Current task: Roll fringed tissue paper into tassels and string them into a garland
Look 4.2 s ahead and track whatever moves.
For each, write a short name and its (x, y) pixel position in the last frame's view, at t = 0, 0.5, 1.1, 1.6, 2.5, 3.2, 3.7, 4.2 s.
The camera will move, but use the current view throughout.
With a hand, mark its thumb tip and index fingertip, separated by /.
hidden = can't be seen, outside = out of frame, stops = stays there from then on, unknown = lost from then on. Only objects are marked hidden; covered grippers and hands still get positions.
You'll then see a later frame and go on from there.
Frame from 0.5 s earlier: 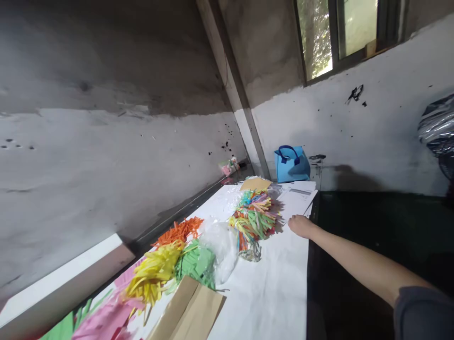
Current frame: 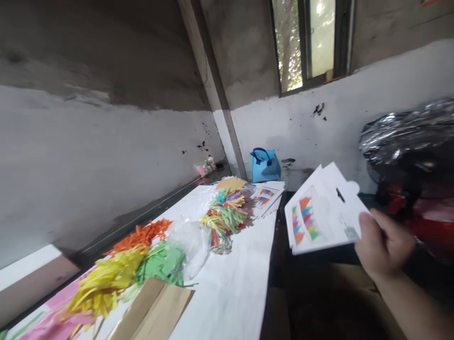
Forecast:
white hang-tab packaging envelope: (325, 212) outside outside (322, 339) (326, 339) outside (323, 331) (316, 338)

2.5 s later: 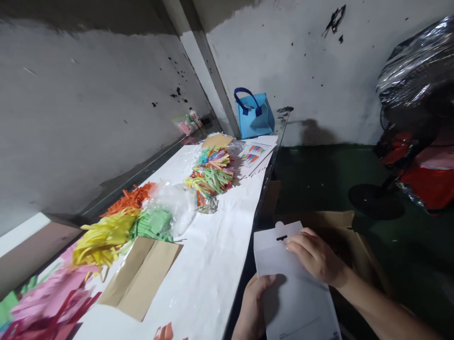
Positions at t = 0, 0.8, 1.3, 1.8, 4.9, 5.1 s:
white hang-tab packaging envelope: (294, 288) (296, 289) (292, 286) (284, 294) outside outside
left hand: (272, 267)/(278, 267) (271, 263)/(283, 258) (269, 267)/(277, 258) (252, 285)/(260, 272) outside/(290, 320) outside/(270, 307)
right hand: (296, 248)/(287, 252) (301, 252)/(289, 249) (303, 252)/(292, 252) (327, 253)/(312, 246) unknown

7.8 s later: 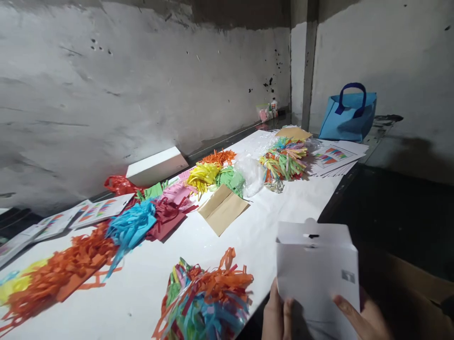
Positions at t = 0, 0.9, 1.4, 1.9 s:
white hang-tab packaging envelope: (317, 288) (298, 289) (304, 285) (307, 295)
left hand: (286, 293)/(284, 270) (265, 281)/(254, 265) unknown
right hand: (330, 297)/(325, 290) (329, 274)/(328, 273) (337, 267)/(335, 277) (339, 267)/(341, 278)

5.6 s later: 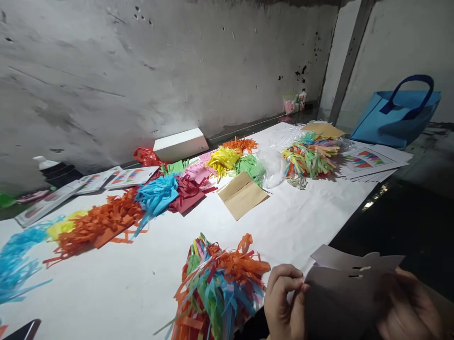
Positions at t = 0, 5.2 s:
white hang-tab packaging envelope: (348, 302) (326, 303)
left hand: (302, 285)/(305, 290) (297, 264)/(314, 273)

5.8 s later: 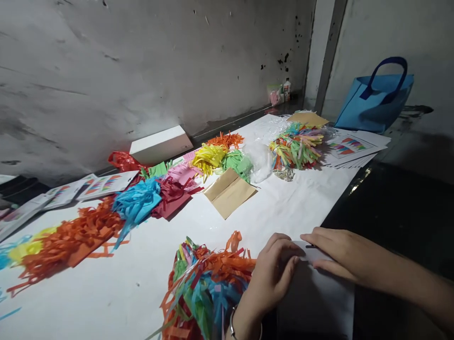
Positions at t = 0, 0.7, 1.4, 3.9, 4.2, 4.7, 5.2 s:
brown kraft paper envelope: (230, 193) (230, 193) (230, 193) (224, 210) (217, 204) (208, 206) (205, 209)
left hand: (296, 258)/(302, 253) (302, 249)/(305, 241) (306, 247)/(303, 241) unknown
right hand: (315, 260)/(299, 244) (317, 249)/(306, 243) (321, 262)/(335, 262) (215, 180)/(218, 180) (212, 178)/(208, 176) (204, 177)/(204, 175) (204, 176)/(205, 177)

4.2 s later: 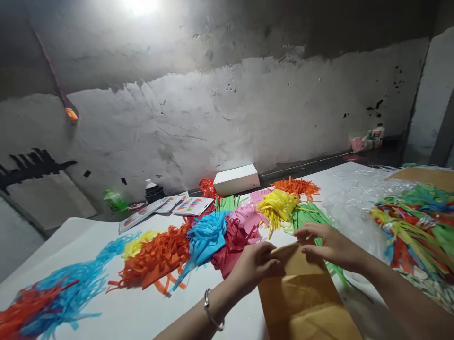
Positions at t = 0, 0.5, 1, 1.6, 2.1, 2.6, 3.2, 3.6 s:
brown kraft paper envelope: (304, 300) (292, 299) (288, 305) (283, 307) (294, 313) (296, 313) (292, 316) (291, 317)
left hand: (285, 267)/(280, 257) (266, 266)/(262, 276) (247, 287)/(248, 264) (242, 279)/(242, 279) (277, 276)/(281, 258) (277, 273)/(281, 271) (275, 269)/(275, 282) (275, 273)/(278, 280)
right hand: (303, 250)/(294, 244) (297, 251)/(289, 240) (298, 251)/(291, 243) (301, 272)/(284, 244) (293, 276)/(276, 249) (290, 265)/(283, 270) (284, 269)/(281, 267) (285, 269)/(283, 271)

